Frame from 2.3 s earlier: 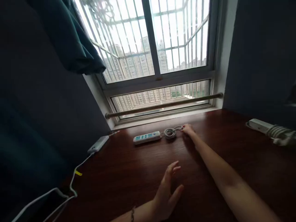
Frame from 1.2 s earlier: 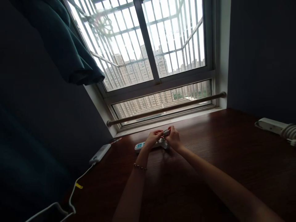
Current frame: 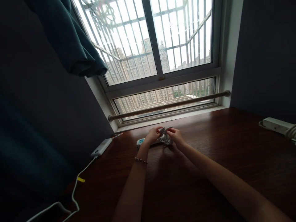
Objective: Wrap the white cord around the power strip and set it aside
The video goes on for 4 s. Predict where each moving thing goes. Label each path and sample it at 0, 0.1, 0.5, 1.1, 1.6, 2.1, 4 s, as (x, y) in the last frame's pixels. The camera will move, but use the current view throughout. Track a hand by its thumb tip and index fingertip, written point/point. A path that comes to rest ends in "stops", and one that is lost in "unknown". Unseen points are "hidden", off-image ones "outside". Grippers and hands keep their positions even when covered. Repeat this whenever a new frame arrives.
left hand: (162, 135)/(165, 129) (161, 135)/(163, 129) (158, 134)/(156, 130) (162, 133)/(157, 138) (170, 142)/(168, 143) (170, 137)/(169, 142) (166, 148)/(169, 148)
right hand: (167, 131)/(165, 130) (168, 131)/(166, 129) (171, 130)/(171, 129) (174, 130)/(173, 132) (171, 133)/(170, 132) (173, 138)/(173, 134) (177, 132)/(172, 132)

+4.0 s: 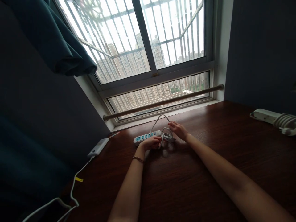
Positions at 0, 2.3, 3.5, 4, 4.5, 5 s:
white power strip with blue sockets and cord: (147, 137) (106, 120) (62, 129) (112, 121) (130, 119) (129, 115)
left hand: (161, 144)/(164, 143) (89, 109)/(121, 108) (46, 131)/(66, 118) (104, 113)/(125, 110) (116, 110)/(146, 105) (139, 123)/(134, 118)
right hand: (172, 128)/(166, 128) (194, 107)/(193, 108) unknown

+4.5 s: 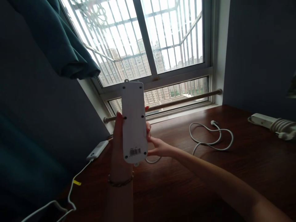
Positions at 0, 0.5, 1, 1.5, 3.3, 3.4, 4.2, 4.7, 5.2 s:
white power strip with blue sockets and cord: (134, 121) (132, 118) (162, 126) (163, 117) (165, 118) (150, 111) (164, 124) (180, 139) (173, 113)
left hand: (122, 113)/(148, 109) (141, 125)/(136, 121) (154, 131)/(158, 121) (160, 128)/(157, 110) (165, 135)/(160, 118) (158, 123)/(149, 116) (160, 135)/(160, 121) (164, 136)/(176, 128) (172, 130)/(166, 118)
right hand: (143, 154)/(143, 143) (166, 117)/(170, 122) (174, 113)/(174, 114) (172, 121)/(172, 122) (163, 118)/(163, 128) (159, 129)/(166, 133) (172, 123)/(177, 123) (175, 131)/(178, 124) (168, 115)/(169, 122)

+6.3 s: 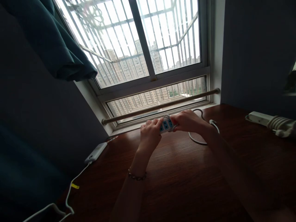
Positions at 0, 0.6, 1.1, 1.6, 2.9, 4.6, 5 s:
white power strip with blue sockets and cord: (166, 123) (170, 137) (186, 143) (166, 108) (166, 127) (140, 109) (158, 115)
left hand: (158, 133)/(163, 119) (155, 134)/(169, 129) (170, 141)/(177, 127) (165, 127)/(158, 113) (156, 130)/(164, 121) (145, 119)/(134, 115) (158, 123)/(152, 125)
right hand: (173, 129)/(175, 123) (173, 139)/(171, 131) (171, 123)/(173, 122) (166, 115)/(165, 122) (173, 133)/(177, 125) (164, 126)/(164, 128) (167, 121)/(170, 123)

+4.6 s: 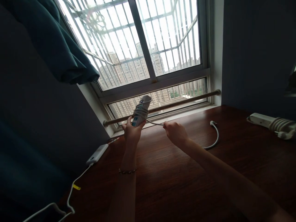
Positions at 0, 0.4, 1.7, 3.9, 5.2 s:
white power strip with blue sockets and cord: (141, 112) (158, 117) (169, 111) (175, 117) (174, 129)
left hand: (146, 121)/(134, 118) (158, 125)/(152, 126) (167, 129)/(159, 118) (166, 134)/(160, 114) (177, 141)/(167, 128)
right hand: (165, 128)/(165, 130) (167, 124)/(170, 125) (169, 123)/(173, 124) (175, 124)/(175, 125) (175, 116)/(174, 118)

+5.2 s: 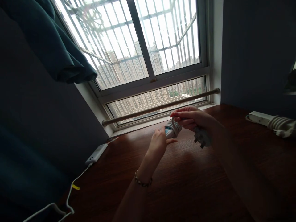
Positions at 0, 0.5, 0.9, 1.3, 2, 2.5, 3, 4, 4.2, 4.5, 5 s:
white power strip with blue sockets and cord: (173, 128) (184, 140) (180, 141) (169, 112) (151, 114) (157, 114) (156, 109) (155, 103) (156, 101) (156, 100) (153, 102)
left hand: (176, 140)/(166, 127) (176, 151)/(177, 136) (160, 148)/(164, 126) (149, 128)/(155, 117) (144, 118)/(153, 117) (147, 117)/(159, 119) unknown
right hand: (174, 115)/(172, 118) (185, 102)/(182, 102) (198, 90)/(184, 99) unknown

